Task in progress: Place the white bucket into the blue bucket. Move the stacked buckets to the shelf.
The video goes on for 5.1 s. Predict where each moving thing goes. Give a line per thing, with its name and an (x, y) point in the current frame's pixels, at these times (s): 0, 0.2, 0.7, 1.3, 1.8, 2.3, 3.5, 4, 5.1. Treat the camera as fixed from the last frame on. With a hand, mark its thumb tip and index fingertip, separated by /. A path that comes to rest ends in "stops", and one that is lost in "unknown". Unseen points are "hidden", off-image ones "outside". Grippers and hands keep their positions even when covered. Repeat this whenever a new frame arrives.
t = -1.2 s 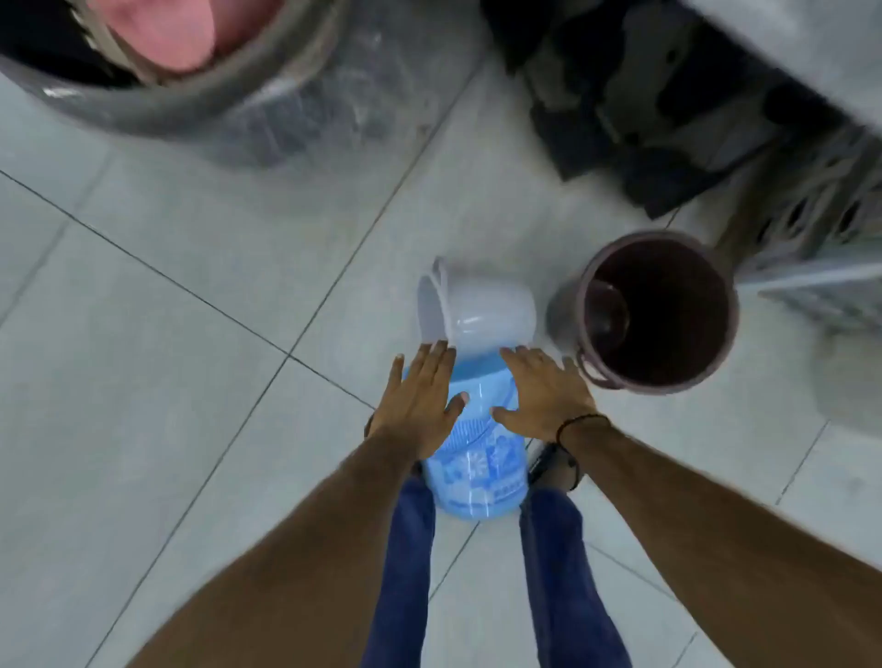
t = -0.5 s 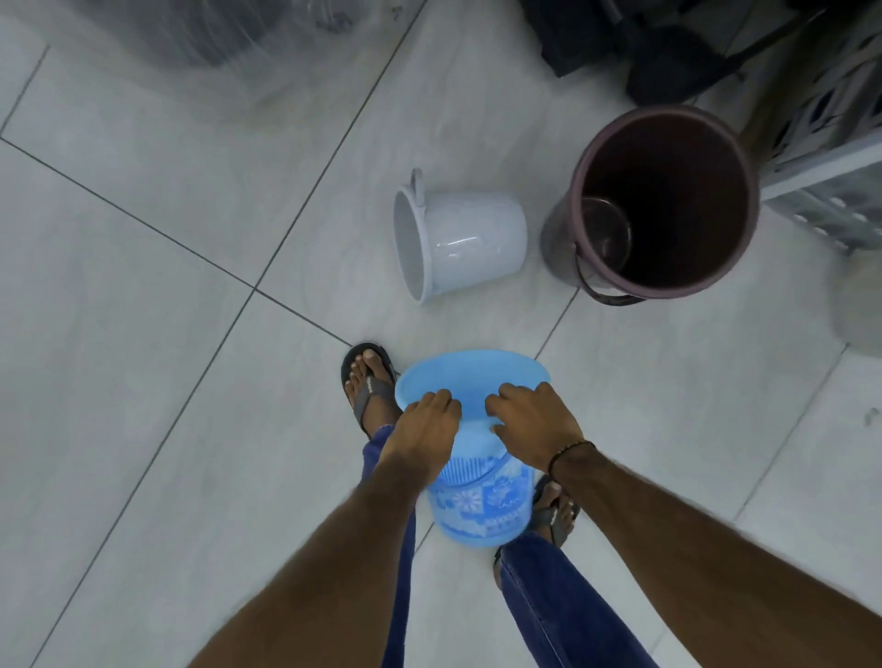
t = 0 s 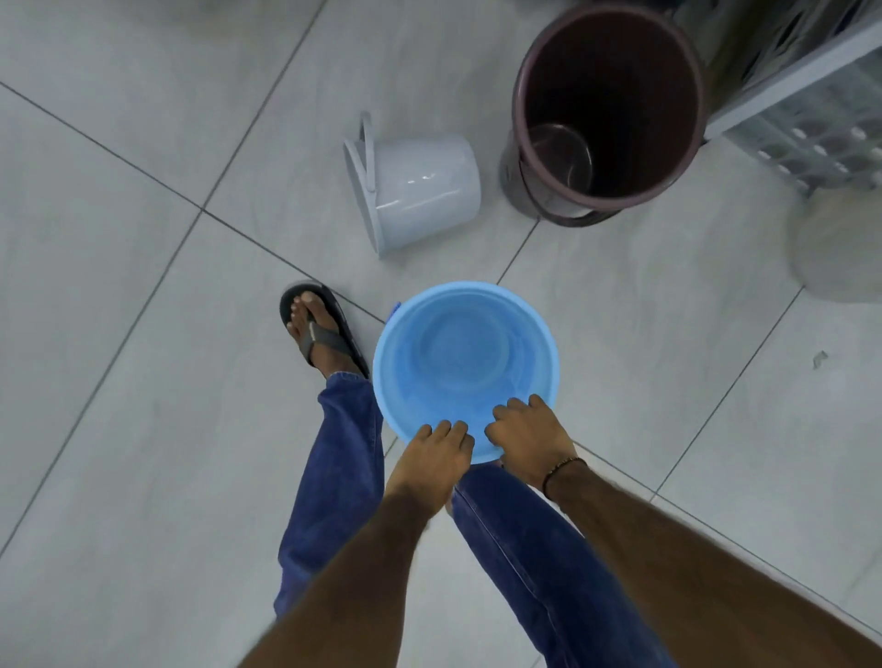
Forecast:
blue patterned bucket: (466, 369) (484, 381) (492, 383) (492, 383) (492, 383) (492, 383) (492, 383) (475, 397) (651, 132)
small white bucket: (415, 191) (415, 191) (415, 191) (415, 270) (385, 245) (383, 217) (464, 376) (461, 398) (561, 201)
left hand: (437, 464)/(454, 453) (457, 473)/(467, 456) (399, 265)/(375, 260) (357, 194)/(357, 193) (338, 239)/(346, 226) (309, 220)/(322, 213) (456, 443)/(461, 430) (453, 338)/(442, 313) outside
right hand: (507, 446)/(502, 438) (517, 461)/(510, 446) (408, 234)/(374, 199) (363, 141)/(362, 156) (383, 201)/(383, 205) (393, 185)/(388, 200) (525, 454)/(522, 445) (546, 399)/(563, 398) (793, 58)/(811, 62)

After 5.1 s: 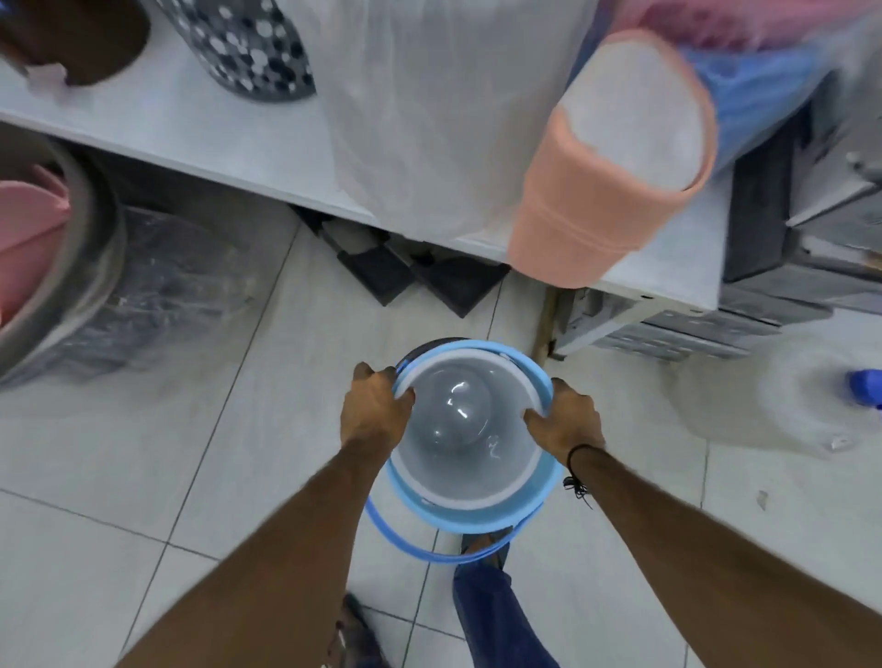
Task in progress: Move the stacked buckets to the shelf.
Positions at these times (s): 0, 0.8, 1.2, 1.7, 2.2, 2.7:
blue patterned bucket: (471, 441) (410, 445) (34, 318) hidden outside outside
small white bucket: (466, 427) (390, 433) outside hidden outside outside
dark brown bucket: (438, 347) (384, 440) outside hidden outside outside
left hand: (408, 387)/(394, 382) (340, 397)/(319, 413) outside unknown
right hand: (523, 409)/(542, 396) (438, 406)/(464, 419) outside/(141, 198) unknown

